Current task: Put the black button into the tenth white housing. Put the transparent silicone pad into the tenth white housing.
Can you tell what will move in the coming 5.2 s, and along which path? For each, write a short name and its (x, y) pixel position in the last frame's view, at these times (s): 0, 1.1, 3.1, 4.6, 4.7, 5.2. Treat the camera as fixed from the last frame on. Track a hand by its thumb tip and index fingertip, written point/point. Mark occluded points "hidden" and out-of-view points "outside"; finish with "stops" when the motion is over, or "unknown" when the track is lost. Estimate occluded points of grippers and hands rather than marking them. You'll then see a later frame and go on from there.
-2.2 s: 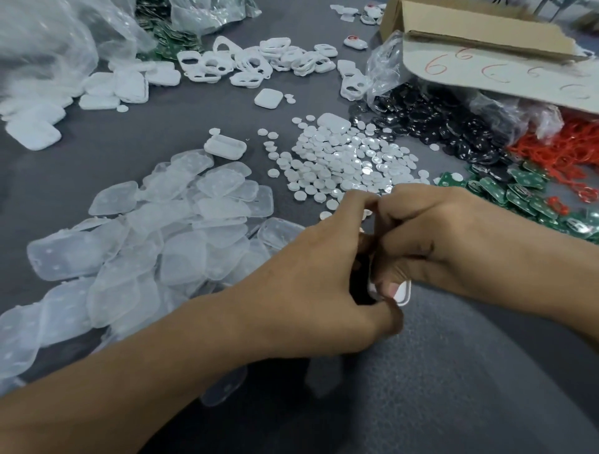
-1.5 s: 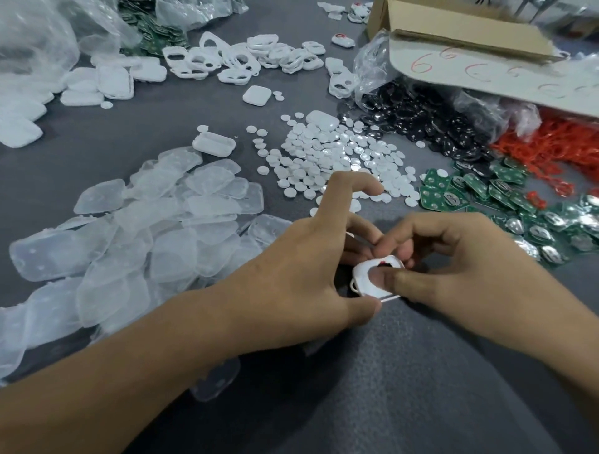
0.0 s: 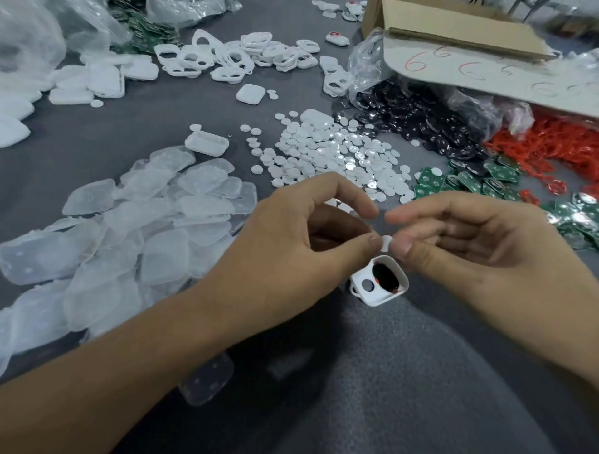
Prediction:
small white round button: (386, 243) (375, 286) hidden hidden hidden hidden
transparent silicone pad: hidden hidden (287, 202) (387, 231) (389, 234) (387, 274)
left hand: (384, 242)/(378, 217) (396, 318)/(394, 243) (256, 102)/(247, 69) (386, 247)/(376, 213) (395, 253)/(376, 208) (403, 324)/(399, 220)
right hand: (400, 250)/(387, 230) (372, 286)/(373, 283) (278, 170)/(268, 176) (398, 227)/(398, 207) (406, 231)/(397, 224) (407, 261)/(390, 262)

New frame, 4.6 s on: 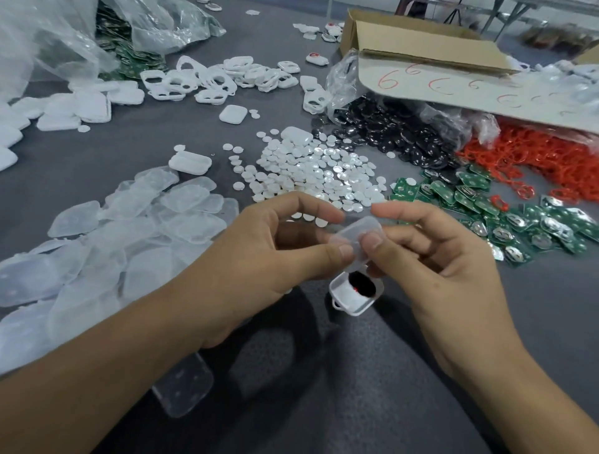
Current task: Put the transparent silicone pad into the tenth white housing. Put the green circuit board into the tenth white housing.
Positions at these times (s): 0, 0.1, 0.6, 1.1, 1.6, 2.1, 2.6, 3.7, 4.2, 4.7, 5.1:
transparent silicone pad: (357, 241) (359, 244) (361, 281) (357, 288) (356, 290) (353, 289) (357, 288) (357, 293) (357, 293) hidden hidden
green circuit board: hidden hidden hidden hidden hidden hidden hidden (395, 258) (361, 281) (354, 290) (353, 290)
left hand: (354, 256)/(346, 224) (363, 261)/(345, 219) (375, 328)/(368, 230) (370, 324)/(365, 258) (369, 322)/(358, 292) (367, 317)/(356, 282) (393, 332)/(369, 261) (385, 353)/(377, 225) (385, 361)/(373, 231) (384, 359)/(372, 236) (383, 358)/(369, 239)
right hand: (365, 237)/(366, 217) (372, 239)/(365, 234) (376, 268)/(363, 270) (360, 285)/(367, 272) (367, 281)/(366, 274) (366, 280)/(382, 264) (416, 228)/(409, 224) (385, 247)/(401, 245) (370, 270)/(360, 267) (358, 272)/(355, 273) (350, 298)/(356, 284)

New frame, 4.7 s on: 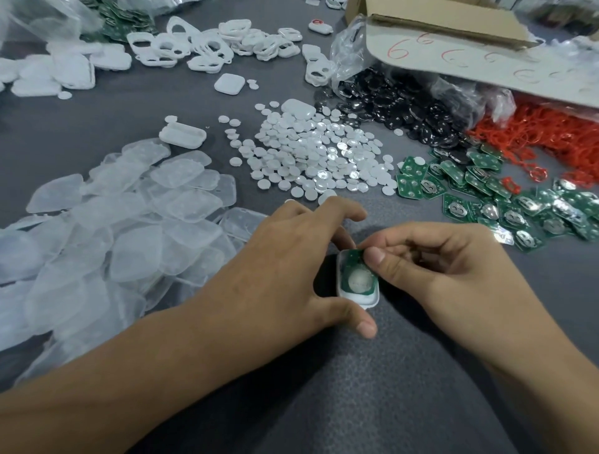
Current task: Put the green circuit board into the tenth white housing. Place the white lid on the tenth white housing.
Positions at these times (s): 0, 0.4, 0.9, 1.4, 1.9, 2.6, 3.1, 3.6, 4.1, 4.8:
white plastic lid: (229, 83) (229, 83) (229, 83) (229, 83) (229, 83) (227, 71) (219, 62) (273, 80) (415, 233) (378, 271)
left hand: (391, 347)/(381, 217) (389, 346)/(377, 220) (387, 347)/(373, 224) (390, 343)/(376, 231) (396, 351)/(379, 233) (199, 74)/(219, 77) (216, 77)/(223, 69) (257, 49)/(273, 70) (391, 270)/(369, 212) (363, 312)/(370, 206)
right hand: (363, 255)/(361, 256) (355, 282)/(362, 268) (353, 291)/(358, 290) (355, 299)/(358, 279) (371, 278)/(366, 245) (242, 99)/(242, 84) (235, 64)/(231, 78) (251, 138)/(262, 41) (408, 264)/(404, 211) (377, 299)/(369, 244)

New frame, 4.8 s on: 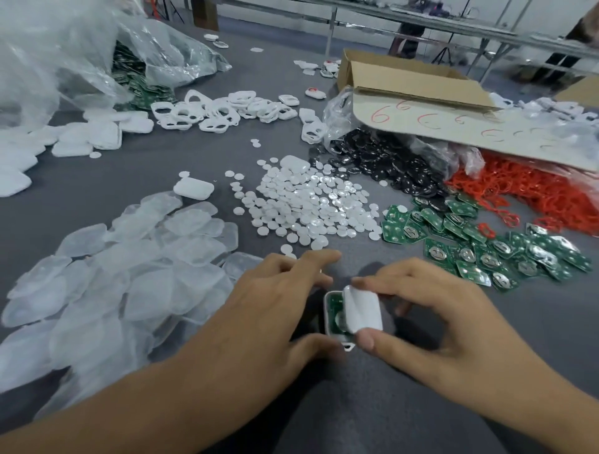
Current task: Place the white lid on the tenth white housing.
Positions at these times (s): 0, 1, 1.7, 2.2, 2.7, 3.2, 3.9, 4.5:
white plastic housing: (341, 320) (343, 320) (337, 317) (333, 311) (340, 299) (340, 282) (347, 277) (343, 317)
white plastic lid: (362, 310) (345, 315) (339, 313) (334, 307) (341, 295) (342, 278) (348, 273) (344, 315)
left hand: (350, 349)/(353, 252) (342, 345)/(359, 277) (342, 314)/(349, 296) (338, 303)/(339, 291) (359, 295)/(352, 281) (352, 274)/(337, 266) (346, 290)/(335, 267) (350, 306)/(355, 302)
right hand: (361, 336)/(353, 286) (338, 354)/(333, 304) (329, 355)/(346, 300) (330, 314)/(339, 295) (345, 301)/(347, 287) (331, 303)/(339, 272) (346, 295)/(356, 265) (345, 312)/(366, 319)

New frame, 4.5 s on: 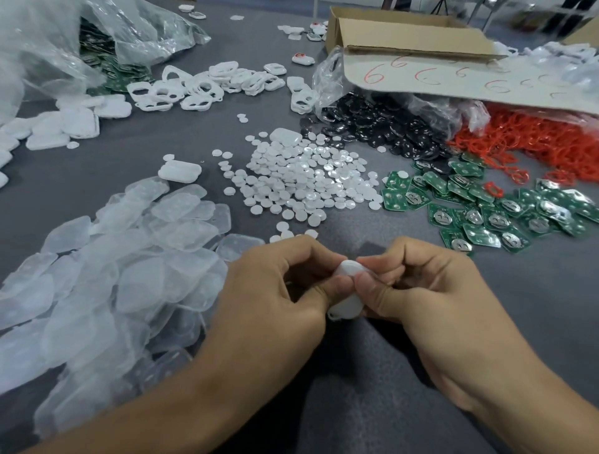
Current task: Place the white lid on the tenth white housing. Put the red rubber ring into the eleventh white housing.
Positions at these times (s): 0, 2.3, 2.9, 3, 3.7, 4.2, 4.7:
white plastic housing: hidden hidden (208, 89) (226, 106) (376, 346) (376, 343) (376, 340)
left hand: (352, 280)/(357, 276) (244, 130)/(260, 117) (194, 91)/(198, 94) (215, 93)/(216, 102) (381, 308)/(364, 298) (491, 167)/(491, 163) (493, 163)/(486, 174)
right hand: (347, 286)/(370, 291) (261, 143)/(257, 122) (212, 89)/(208, 94) (227, 87)/(218, 88) (370, 299)/(354, 292) (506, 179)/(504, 173) (492, 189)/(497, 198)

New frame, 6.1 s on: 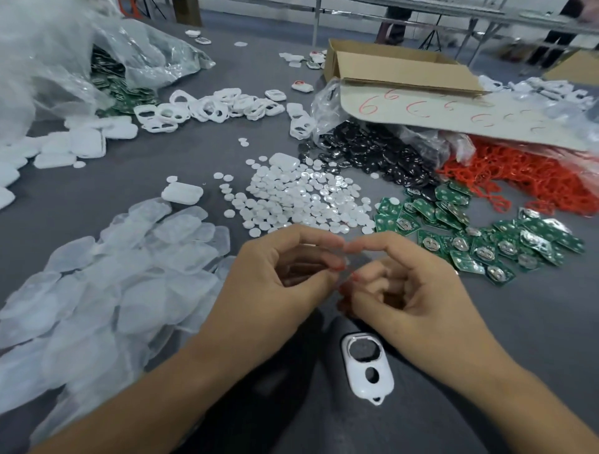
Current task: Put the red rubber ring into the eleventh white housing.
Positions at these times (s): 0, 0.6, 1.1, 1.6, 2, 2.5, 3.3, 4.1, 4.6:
white plastic housing: (368, 367) (368, 367) (368, 367) (368, 367) (368, 367) (368, 367) (370, 370) (370, 371) (374, 350)
red rubber ring: (344, 274) (345, 280) (347, 269) (347, 264) (347, 261) (383, 283) (362, 354) (362, 351) (367, 336)
left hand: (335, 276)/(343, 248) (337, 280)/(330, 254) (345, 273)/(336, 256) (335, 263)/(334, 250) (337, 257)/(337, 242) (411, 366)/(369, 263) (392, 436)/(384, 300) (387, 438)/(367, 315) (385, 404)/(371, 301)
right hand: (350, 293)/(342, 257) (348, 276)/(347, 278) (352, 271)/(349, 273) (365, 286)/(343, 255) (358, 277)/(341, 247) (391, 289)/(374, 272) (366, 367)/(357, 360) (349, 374)/(355, 341) (396, 374)/(391, 311)

